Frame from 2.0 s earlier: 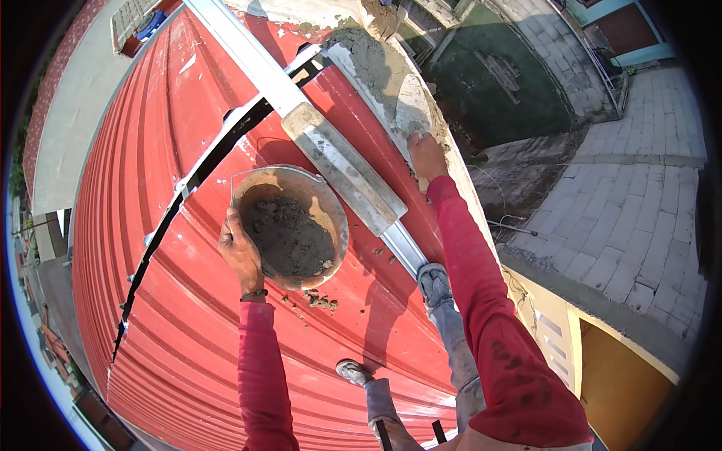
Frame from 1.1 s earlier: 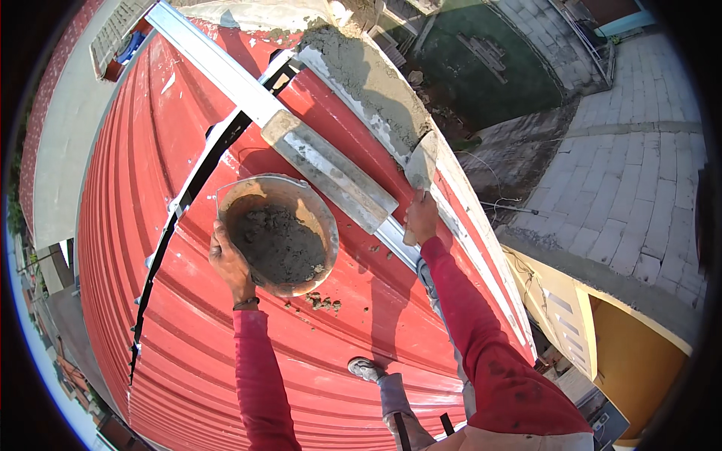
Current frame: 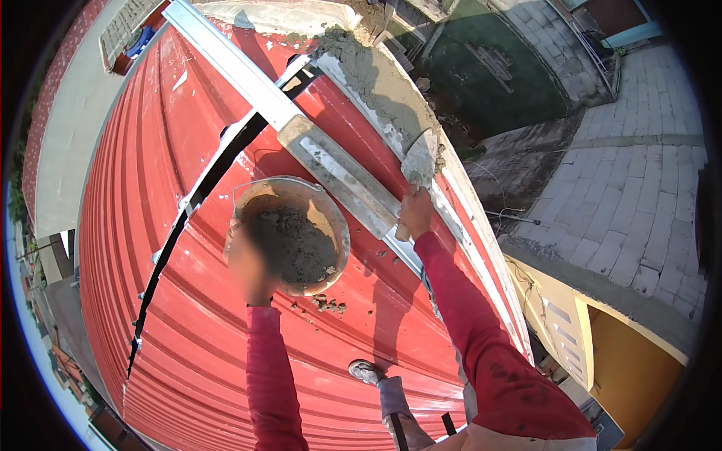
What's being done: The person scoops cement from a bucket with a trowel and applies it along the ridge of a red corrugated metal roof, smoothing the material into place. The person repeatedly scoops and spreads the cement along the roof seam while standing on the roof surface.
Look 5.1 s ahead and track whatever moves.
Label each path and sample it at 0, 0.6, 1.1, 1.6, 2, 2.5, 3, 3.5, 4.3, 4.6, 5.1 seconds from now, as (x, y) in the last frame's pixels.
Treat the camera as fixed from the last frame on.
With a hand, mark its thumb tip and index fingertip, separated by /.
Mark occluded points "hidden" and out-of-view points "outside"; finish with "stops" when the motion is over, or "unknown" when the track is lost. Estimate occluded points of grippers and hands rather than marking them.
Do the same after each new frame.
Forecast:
pointed trowel with wooden handle: (419, 169) (395, 147) (352, 101) (406, 128) (371, 81) (433, 183) (335, 240) (315, 281) (288, 275) (301, 256) (307, 239)
cement bucket with wire handle: (290, 236) (289, 236) (285, 237) (282, 239) (294, 234) (297, 243) (301, 253) (295, 255) (286, 256) (284, 260) (308, 254)
left hand: (229, 221)/(242, 249) (229, 219)/(242, 244) (227, 220)/(238, 248) (223, 222)/(236, 247) (229, 217)/(242, 244) (230, 224)/(245, 245) (267, 245)/(265, 232) (246, 252)/(258, 272) (230, 278)/(244, 270) (229, 280)/(238, 267) (264, 261)/(275, 264)
right hand: (406, 176)/(405, 187) (376, 160)/(386, 167) (356, 111)/(349, 120) (392, 155)/(398, 155) (359, 100)/(360, 112) (435, 206)/(430, 215) (355, 250)/(357, 235) (344, 304)/(346, 288) (293, 276)/(297, 290) (328, 277)/(335, 268) (349, 266)/(343, 257)

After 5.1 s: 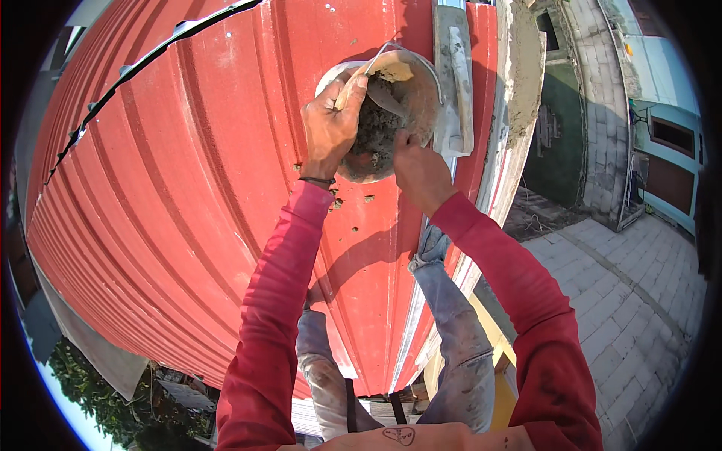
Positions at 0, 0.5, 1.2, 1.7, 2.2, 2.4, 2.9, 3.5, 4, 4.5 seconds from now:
pointed trowel with wooden handle: (388, 104) (390, 143) (354, 170) (505, 160) (540, 112) (555, 74) (524, 25) (518, 15) (511, 25) (516, 78)
cement bucket with wire handle: (380, 116) (370, 120) (313, 121) (337, 89) stops
left hand: (348, 81)/(346, 97) (332, 90)/(331, 115) (245, 93)/(246, 98) (455, 25)/outside (440, 26)/(403, 3) (440, 28)/(407, 4) (444, 33)/(411, 8) stops
right hand: (409, 158)/(410, 146) (391, 181)/(401, 170) (369, 203)/(374, 218) (511, 197)/(504, 206) (544, 128)/(535, 136) (559, 94)/(551, 100) (513, 45)/(523, 47) (526, 30)/(523, 42) (517, 41)/(518, 51) (523, 97)/(522, 107)

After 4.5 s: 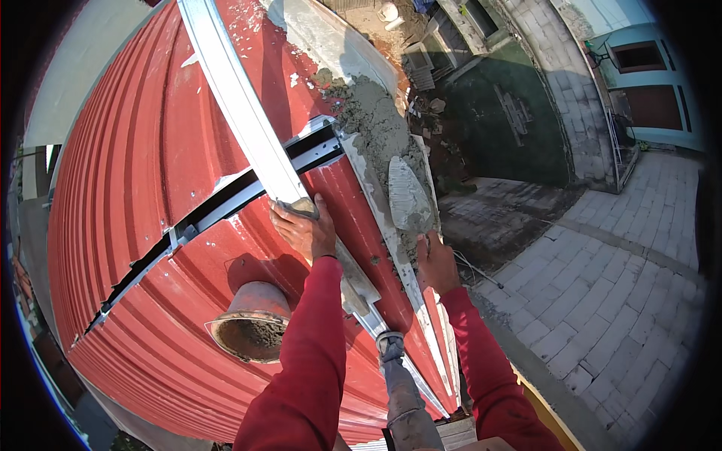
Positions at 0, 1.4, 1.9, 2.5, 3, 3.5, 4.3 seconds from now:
pointed trowel with wooden handle: (412, 205) (433, 178) (439, 135) (423, 122) (432, 169) (409, 202) (351, 190)
right hand: (419, 235)/(425, 239) (457, 186)/(449, 193) (452, 134)/(451, 147) (431, 114)/(438, 131) (448, 200)/(453, 199) (401, 242)/(412, 241) (374, 222)/(376, 230)

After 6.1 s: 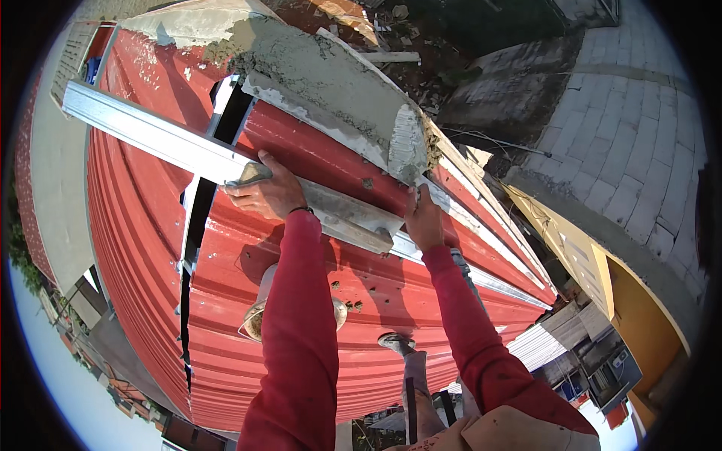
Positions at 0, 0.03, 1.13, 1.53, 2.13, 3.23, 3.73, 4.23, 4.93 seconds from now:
pointed trowel with wooden handle: (408, 153) (413, 160) (321, 91) (423, 182) (469, 234) (379, 269) (395, 275) (361, 311) (628, 336)
cement bucket with wire handle: (259, 310) (259, 310) (259, 310) (259, 310) (259, 310) (290, 307) (279, 308) stops
left hand: (265, 154)/(225, 190) (263, 154)/(224, 190) (261, 154)/(222, 190) (268, 145)/(227, 184) (237, 171)/(217, 170) (249, 332)/(256, 317) (336, 308)/(318, 304) (350, 310)/(329, 301) (402, 365)/(391, 354)
right hand: (408, 189)/(414, 190) (412, 196)/(417, 197) (323, 133)/(337, 138) (424, 209)/(423, 215) (464, 261)/(464, 264) (406, 296)/(414, 288) (398, 298)/(400, 294) (368, 327)/(371, 324) (583, 337)/(588, 313)

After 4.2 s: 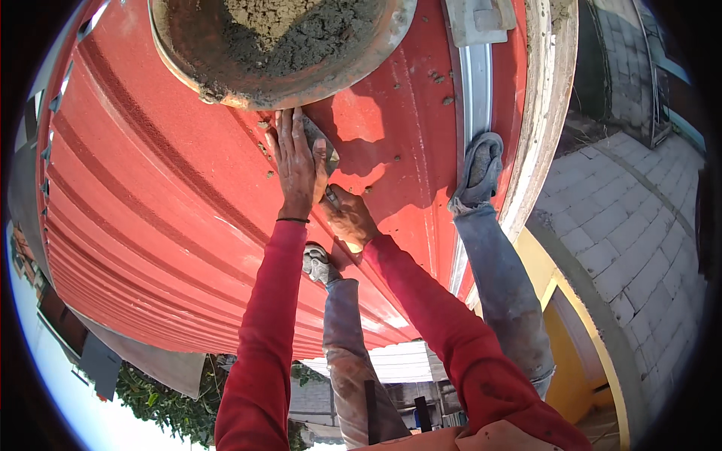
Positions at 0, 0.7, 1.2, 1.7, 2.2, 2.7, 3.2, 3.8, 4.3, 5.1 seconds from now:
pointed trowel with wooden handle: (325, 167) hidden (518, 189) (582, 95) (556, 107) (544, 94) (544, 91) (546, 150) (572, 324) (496, 361)
left hand: (324, 138)/(296, 108) (338, 298)/(324, 273) (334, 300)/(327, 282) (318, 140)/(257, 141) (329, 145)/(260, 148) (311, 129)/(238, 152) (313, 124)/(237, 151) (311, 121)/(238, 132) (213, 112)/(244, 94) (267, 116)/(206, 124)

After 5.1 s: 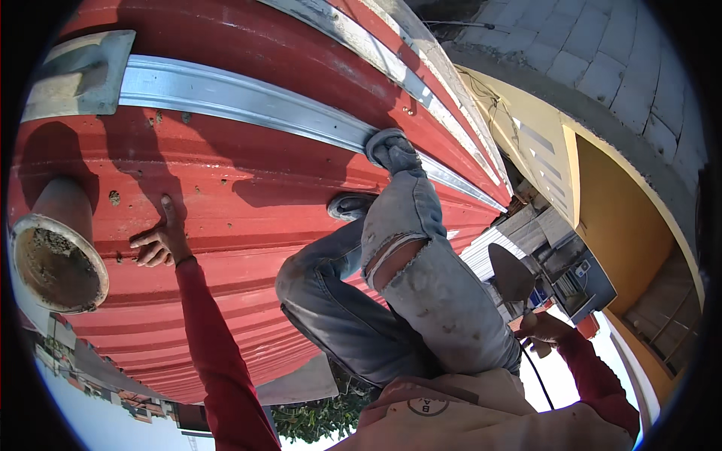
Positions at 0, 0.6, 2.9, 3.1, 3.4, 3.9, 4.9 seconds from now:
pointed trowel with wooden handle: (516, 284) hidden (406, 32) (399, 8) (351, 45) (229, 133) (213, 156)
cement bucket with wire handle: (60, 255) (60, 255) (60, 255) (60, 255) (64, 241) (143, 230) (198, 245)
left hand: (161, 212)/(140, 249) (178, 187)/(141, 237) unknown
right hand: (515, 333)/(519, 331) (459, 277)/(459, 269) (418, 86)/(422, 80) (409, 73)/(409, 67) (383, 105)/(389, 107) (310, 167)/(314, 149) (263, 157)/(266, 146)

